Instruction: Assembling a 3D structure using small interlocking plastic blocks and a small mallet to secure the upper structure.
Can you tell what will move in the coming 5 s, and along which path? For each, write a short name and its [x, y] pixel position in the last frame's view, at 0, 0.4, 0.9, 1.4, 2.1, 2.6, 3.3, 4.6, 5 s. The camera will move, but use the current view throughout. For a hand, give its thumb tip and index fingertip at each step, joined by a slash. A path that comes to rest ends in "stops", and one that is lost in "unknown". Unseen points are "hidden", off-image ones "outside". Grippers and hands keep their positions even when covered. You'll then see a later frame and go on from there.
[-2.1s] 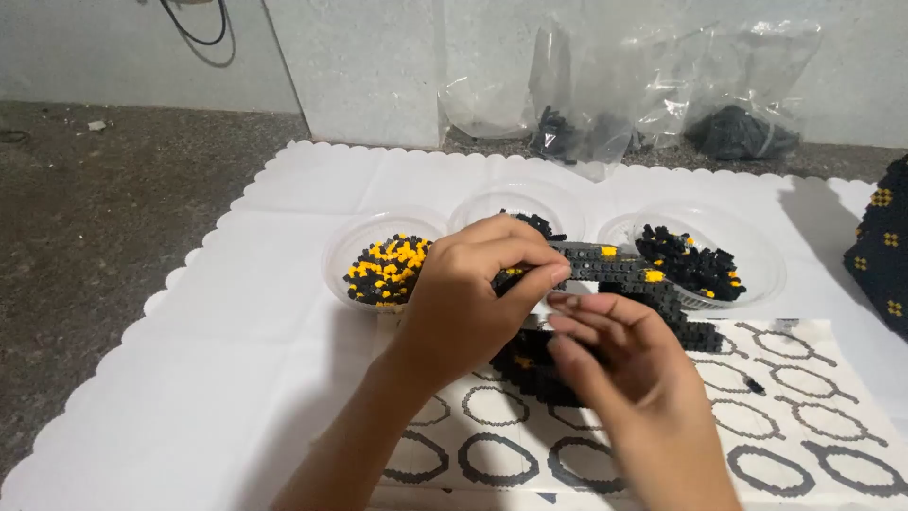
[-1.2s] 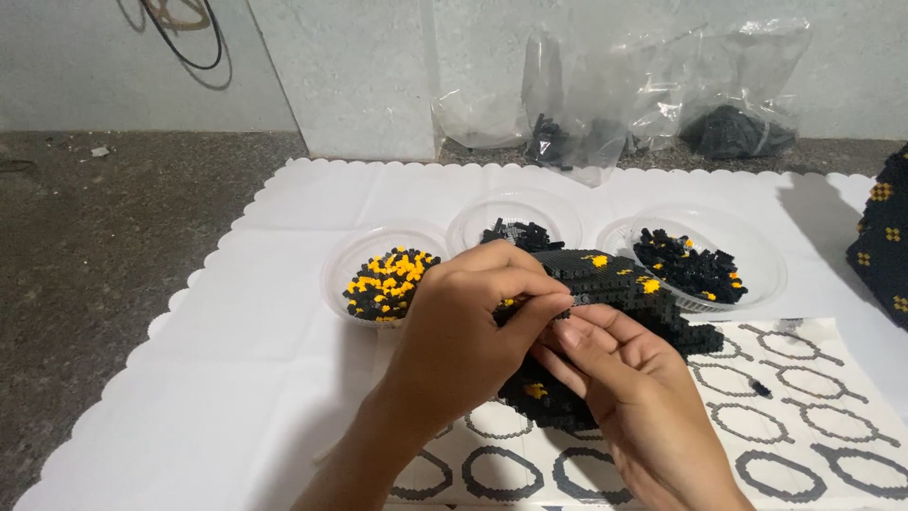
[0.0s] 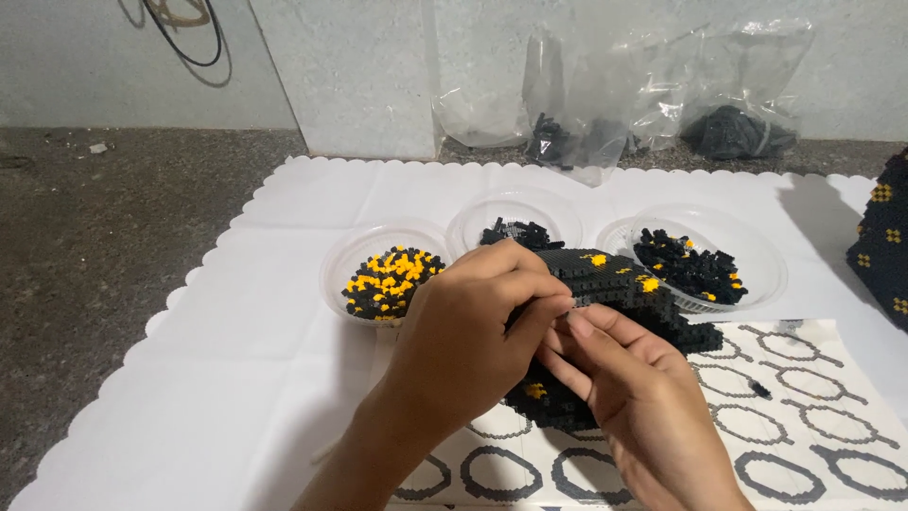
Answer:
small white mallet: [322, 456] [322, 456] [322, 456] [417, 403] [571, 318] [533, 324] [580, 333] [566, 343] [570, 338]
left hand: [562, 294]/[562, 304] [555, 298]/[552, 312] [556, 297]/[554, 308] [416, 371]/[408, 352] [519, 360]/[541, 302] [479, 356]/[507, 311] [518, 367]/[559, 312] [512, 371]/[561, 331] [502, 370]/[544, 323]
right hand: [577, 323]/[561, 318] [578, 321]/[566, 320] [577, 319]/[561, 317] [568, 325]/[560, 306] [582, 320]/[561, 307] [577, 321]/[560, 299] [584, 319]/[570, 305] [543, 335]/[545, 348] [544, 333]/[549, 322]

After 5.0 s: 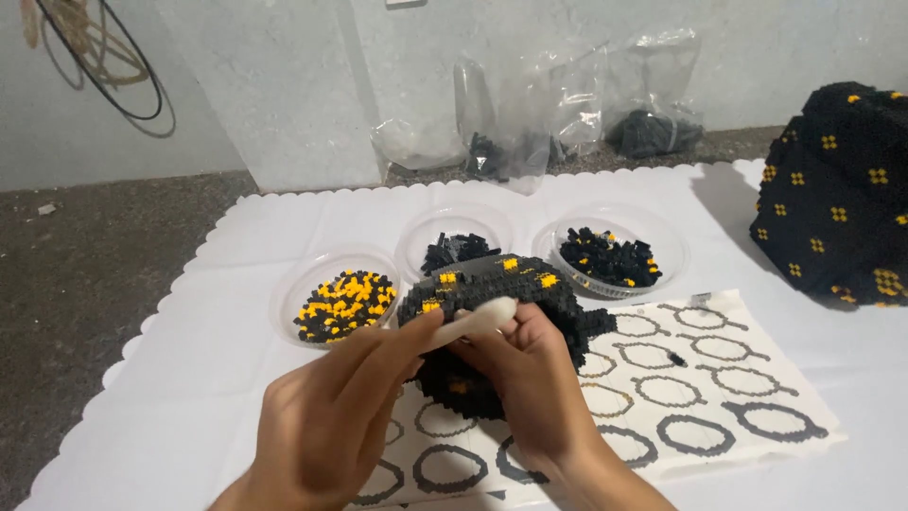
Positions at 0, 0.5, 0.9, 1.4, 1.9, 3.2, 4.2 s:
small white mallet: [453, 331] [444, 325] [368, 302] [334, 402] hidden hidden [286, 423]
small black block: hidden hidden hidden hidden hidden [599, 246] [540, 252]
left hand: [399, 365]/[425, 320] [386, 373]/[425, 317] [342, 341]/[367, 295] [297, 432]/[314, 402] [449, 317]/[459, 272] [460, 335]/[461, 281] [466, 293]/[471, 279]
right hand: [456, 332]/[462, 322] [465, 322]/[473, 319] [471, 307]/[480, 324] [481, 295]/[484, 320] [480, 303]/[469, 309] [603, 248]/[599, 245] [542, 274]/[539, 246]

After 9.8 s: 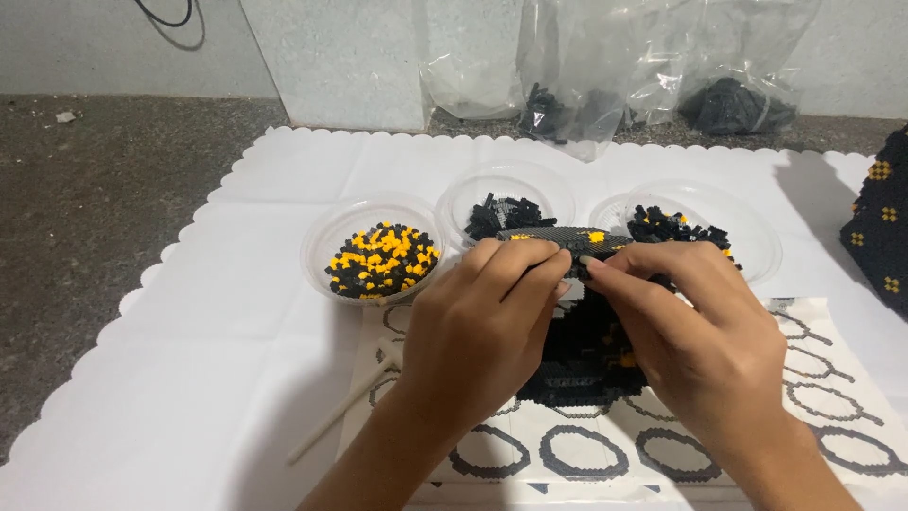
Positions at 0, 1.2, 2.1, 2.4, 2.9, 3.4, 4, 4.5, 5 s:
black and yellow hollow block structure: [573, 321] [578, 321] [572, 323] [577, 325] [583, 327] [593, 321] [573, 332] stops
small white mallet: [348, 405] [348, 405] [348, 405] [348, 405] [348, 405] [362, 383] [539, 357] [559, 327] [571, 325]
left hand: [557, 276]/[563, 259] [557, 277]/[565, 265] [549, 273]/[549, 261] [559, 276]/[553, 278] [517, 266]/[531, 264] [342, 405]/[344, 376] [472, 397]/[499, 333] [480, 365]/[521, 312] [490, 365]/[519, 310]
right hand: [623, 285]/[598, 267] [597, 288]/[600, 253] [610, 294]/[614, 255] [613, 293]/[615, 260] [617, 290]/[612, 256] [613, 280]/[634, 241] [616, 288]/[617, 237] [615, 294]/[616, 239] [620, 292]/[613, 232]

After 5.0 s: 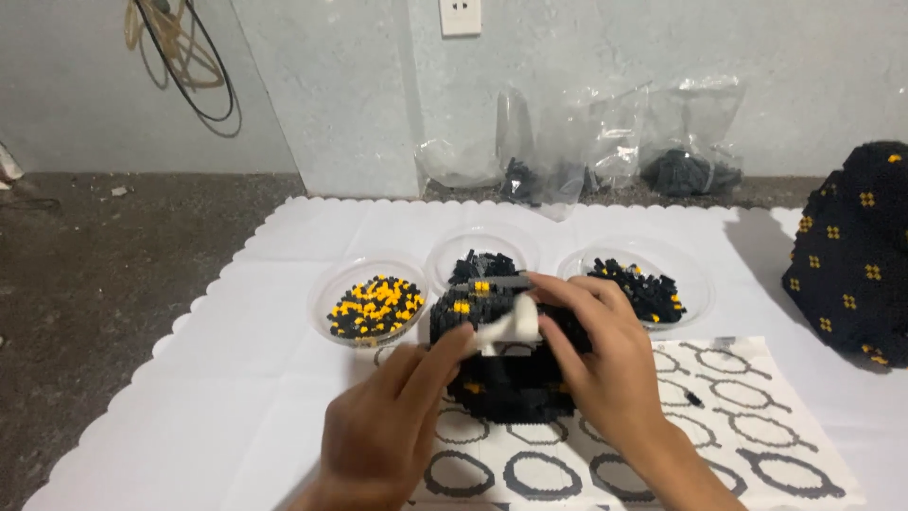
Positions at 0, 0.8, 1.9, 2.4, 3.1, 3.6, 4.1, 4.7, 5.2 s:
black and yellow hollow block structure: [512, 351] [513, 350] [508, 334] [506, 332] [509, 337] [515, 341] [514, 341] [498, 341] [506, 340]
small white mallet: [484, 336] [485, 327] [392, 278] [387, 280] [385, 286] [396, 293] [434, 263] [441, 290] [471, 292]
left hand: [442, 376]/[462, 333] [453, 367]/[461, 324] [454, 309]/[409, 316] [454, 318]/[408, 320] [453, 329]/[404, 331] [454, 335]/[409, 341] [426, 277]/[440, 302] [435, 301]/[444, 304] [456, 309]/[472, 288]
right hand: [545, 321]/[536, 276] [538, 317]/[538, 282] [565, 287]/[566, 251] [630, 414]/[639, 415] [679, 319]/[666, 325] [572, 328]/[568, 278] [566, 326]/[568, 276] [516, 312]/[514, 272] [524, 303]/[514, 278]

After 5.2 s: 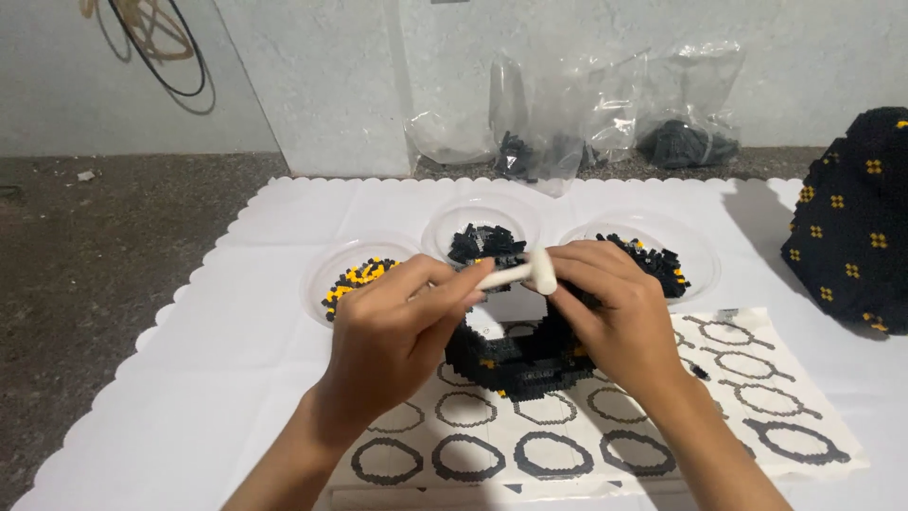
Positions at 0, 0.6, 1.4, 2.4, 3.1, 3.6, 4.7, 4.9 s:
black and yellow hollow block structure: [522, 326] [517, 325] [509, 291] [531, 330] [537, 365] stops
small white mallet: [498, 278] [444, 291] [457, 195] [456, 212] [480, 246] [491, 256] [394, 375] [351, 424]
left hand: [473, 296]/[489, 273] [416, 299]/[435, 275] [466, 248]/[450, 235] [472, 274]/[451, 251] [496, 307]/[471, 293] [475, 250]/[490, 254] [405, 394]/[387, 355] [489, 395]/[448, 319]
right hand: [540, 286]/[528, 259] [537, 282]/[529, 254] [584, 253]/[585, 233] [607, 271]/[602, 245] [617, 313]/[600, 287] [575, 286]/[559, 260] [627, 381]/[591, 260] [601, 386]/[571, 297]

